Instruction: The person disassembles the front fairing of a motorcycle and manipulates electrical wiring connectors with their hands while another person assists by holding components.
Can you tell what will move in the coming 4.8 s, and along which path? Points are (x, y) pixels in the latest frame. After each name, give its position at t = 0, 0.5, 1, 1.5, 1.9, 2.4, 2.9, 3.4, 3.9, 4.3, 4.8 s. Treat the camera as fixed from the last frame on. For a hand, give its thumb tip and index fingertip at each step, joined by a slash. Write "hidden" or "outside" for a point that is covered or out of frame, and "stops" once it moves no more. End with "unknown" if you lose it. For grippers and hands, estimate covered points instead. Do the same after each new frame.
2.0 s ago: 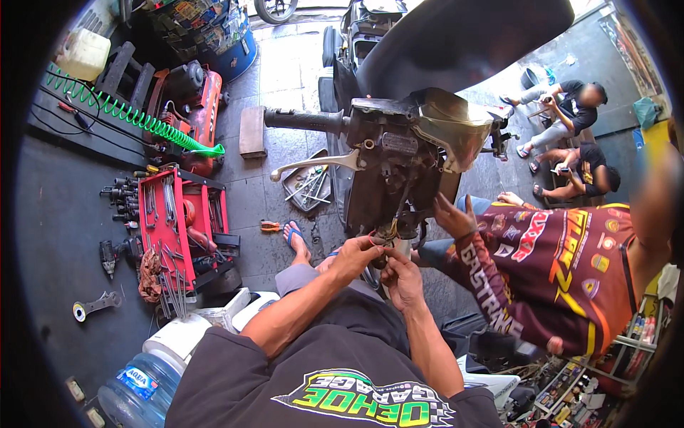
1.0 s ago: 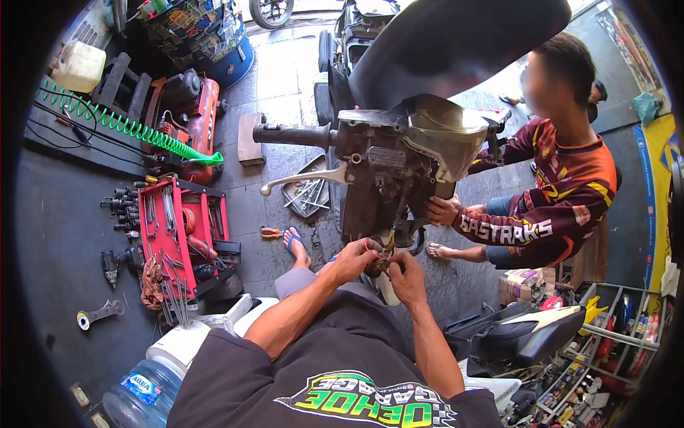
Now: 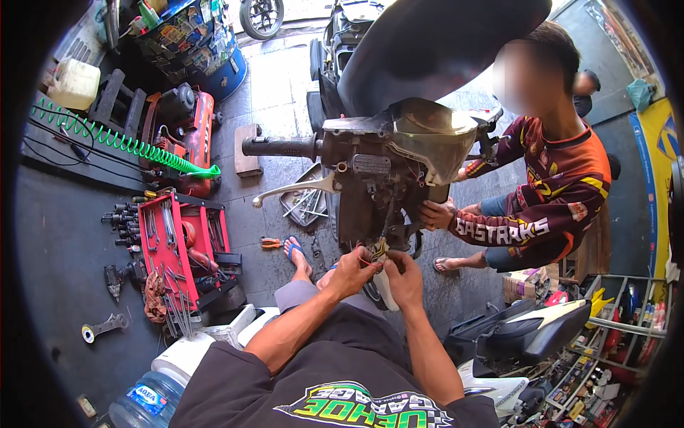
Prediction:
wiring harness with connectors: (378, 253) (378, 252) (386, 255) (386, 257) (379, 265) (383, 266) (392, 263) (375, 259) stops
handlebar cover with speedometer: (432, 137) (432, 137) (432, 137) (432, 137) (432, 137) (432, 137) (432, 137) (418, 140) (415, 136) (419, 136) (434, 139)
motorcycle handlebar with brake levers: (385, 156) (385, 156) (385, 156) (385, 156) (385, 156) (385, 156) (385, 156) (385, 162) (382, 153) (379, 152) (400, 164)
left hand: (381, 263)/(370, 263) (380, 265)/(374, 262) (379, 265)/(382, 255) (384, 224)/(380, 215) (393, 209)/(398, 213) (394, 180)/(395, 183) (393, 180)/(393, 183) (380, 218)/(382, 216) (304, 121)/(295, 126) (324, 146)/(304, 141) (340, 157)/(314, 144)
right hand: (387, 260)/(386, 255) (383, 246)/(381, 249) (398, 255)/(393, 252) (388, 257)/(385, 254) (383, 262)/(380, 260) (389, 264)/(386, 263) (397, 264)/(393, 264) (461, 171)/(439, 160) (446, 167)/(419, 152) (454, 201)/(432, 185) (421, 285)/(411, 285)

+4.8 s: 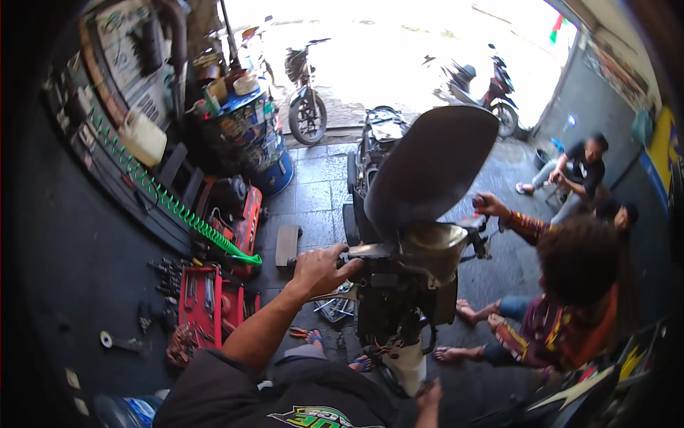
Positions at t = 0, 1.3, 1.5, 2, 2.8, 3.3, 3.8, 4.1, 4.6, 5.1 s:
black tray of small parts with plastic packet: (385, 128) (385, 128) (385, 128) (394, 130) (397, 123) (375, 168) (392, 192) (394, 199) (394, 199) (396, 193)
left hand: (360, 264)/(344, 251) (361, 205)/(362, 204) (360, 212)/(362, 212) (384, 142)/(379, 146) (381, 135)/(383, 137) (373, 162)/(374, 166) (406, 186)/(406, 192) (414, 192)/(412, 199) (415, 196)/(414, 200) (417, 192)/(416, 194)
right hand: (438, 378)/(428, 377) (346, 382)/(345, 379) (331, 371)/(330, 368) (300, 329)/(299, 327) (292, 323)/(291, 323) (300, 299)/(301, 303) (252, 308)/(253, 313) (249, 297)/(248, 302) (253, 294)/(252, 299) (262, 297)/(260, 302)

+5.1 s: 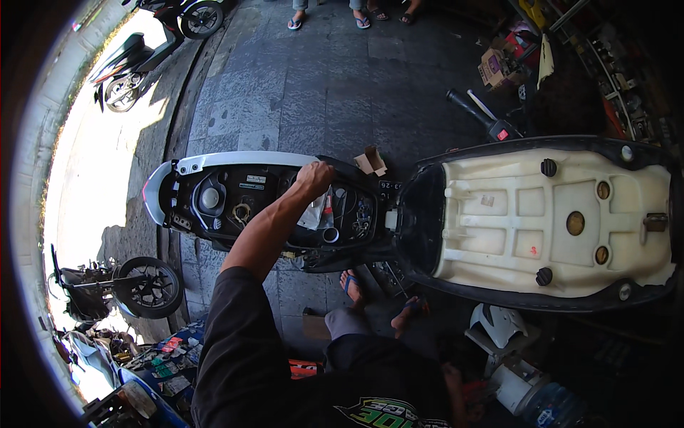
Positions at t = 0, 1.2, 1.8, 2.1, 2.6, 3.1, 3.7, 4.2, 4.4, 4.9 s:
black hinged motorcycle seat: (538, 221) (538, 221) (538, 221) (538, 221) (538, 221) (538, 221) (551, 184) (281, 193) (258, 197) (254, 200)
black tray of small parts with plastic packet: (333, 214) (357, 227) (357, 227) (357, 227) (357, 227) (357, 227) (357, 227) hidden hidden hidden
left hand: (325, 176)/(324, 178) (427, 295)/(422, 294) (479, 247)/(476, 239) (474, 250)/(471, 241) (451, 255)/(447, 245) (476, 290)/(466, 281) (520, 277)/(511, 286) (266, 256)/(246, 246) (230, 241)/(225, 236) (224, 234)/(225, 235)
right hand: (441, 366)/(441, 366) (453, 341)/(451, 340) (497, 335)/(498, 332) (504, 315)/(501, 317) (484, 334)/(484, 330) (490, 317)/(489, 319) (527, 293)/(518, 295) (534, 297)/(527, 301) (545, 298)/(538, 302) (506, 320)/(501, 323)

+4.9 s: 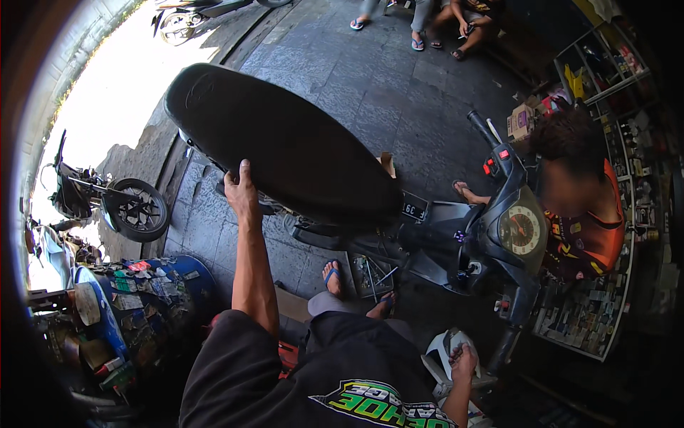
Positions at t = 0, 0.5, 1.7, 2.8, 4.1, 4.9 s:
black hinged motorcycle seat: (283, 144) (492, 205) (508, 221) (506, 212) (444, 110) (285, 156)
black plastic lid with stickers: hidden (310, 190) (342, 184) (343, 180) (293, 191) hidden
left hand: (246, 161)/(244, 166) (448, 269)/(439, 251) (324, 188)/(299, 181) (323, 180)/(305, 176) (394, 255)/(365, 189) (242, 163)/(234, 158)
right hand: (465, 343)/(460, 345) (510, 280)/(578, 237) (549, 276)/(567, 260) (546, 268)/(571, 252) (417, 280)/(452, 220) (415, 349)/(414, 350)

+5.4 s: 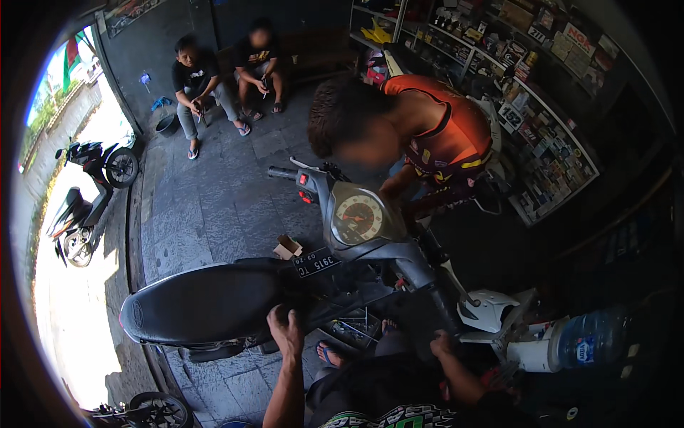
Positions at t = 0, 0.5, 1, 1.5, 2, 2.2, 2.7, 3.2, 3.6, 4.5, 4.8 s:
handlebar cover with speedometer: (361, 218) (361, 218) (361, 218) (366, 219) (360, 221) (359, 221) (353, 224) (353, 226) (349, 224) (339, 247) (331, 255)
left hand: (289, 313)/(278, 307) (403, 298)/(381, 285) (427, 286)/(394, 279) (420, 279)/(377, 279) (412, 281)/(372, 286) (406, 283)/(371, 286) (396, 289)/(372, 289) (416, 275)/(381, 287) (407, 282)/(379, 287) (362, 332)/(363, 305) (358, 340)/(362, 316)
right hand: (433, 342)/(435, 336) (456, 333)/(455, 329) (455, 299)/(451, 295) (457, 310)/(456, 310) (458, 312)/(457, 313) (456, 312)/(456, 314) (460, 309)/(459, 308) (437, 295)/(436, 294) (450, 296)/(450, 295) (456, 308)/(455, 309) (462, 306)/(460, 305)

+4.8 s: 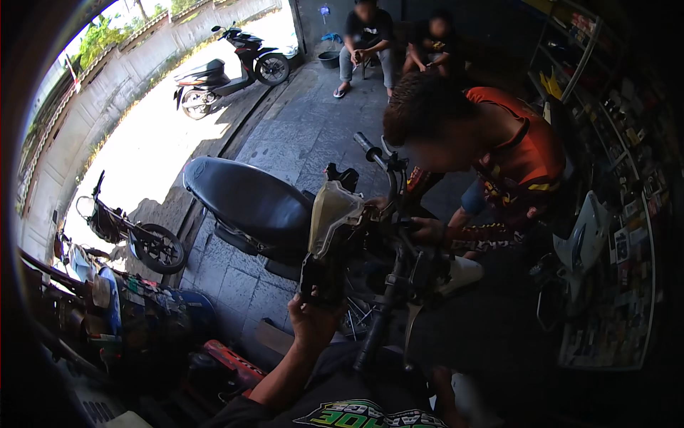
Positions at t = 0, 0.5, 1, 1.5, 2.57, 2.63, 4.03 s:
handlebar cover with speedometer: (335, 217) (329, 222) (326, 220) (325, 218) (332, 237) (332, 237) (320, 257)
left hand: (299, 293)/(321, 282) (306, 299)/(330, 290) (298, 293)/(331, 281) (300, 285)/(334, 278) (322, 316)/(352, 302) (321, 317)/(352, 302) (292, 203)/(314, 206)
right hand: (432, 368)/(431, 366) (465, 291)/(465, 285) (453, 282)/(452, 275) (434, 269)/(429, 265) (361, 295)/(360, 285) (357, 296)/(359, 282) (358, 333)/(369, 319)

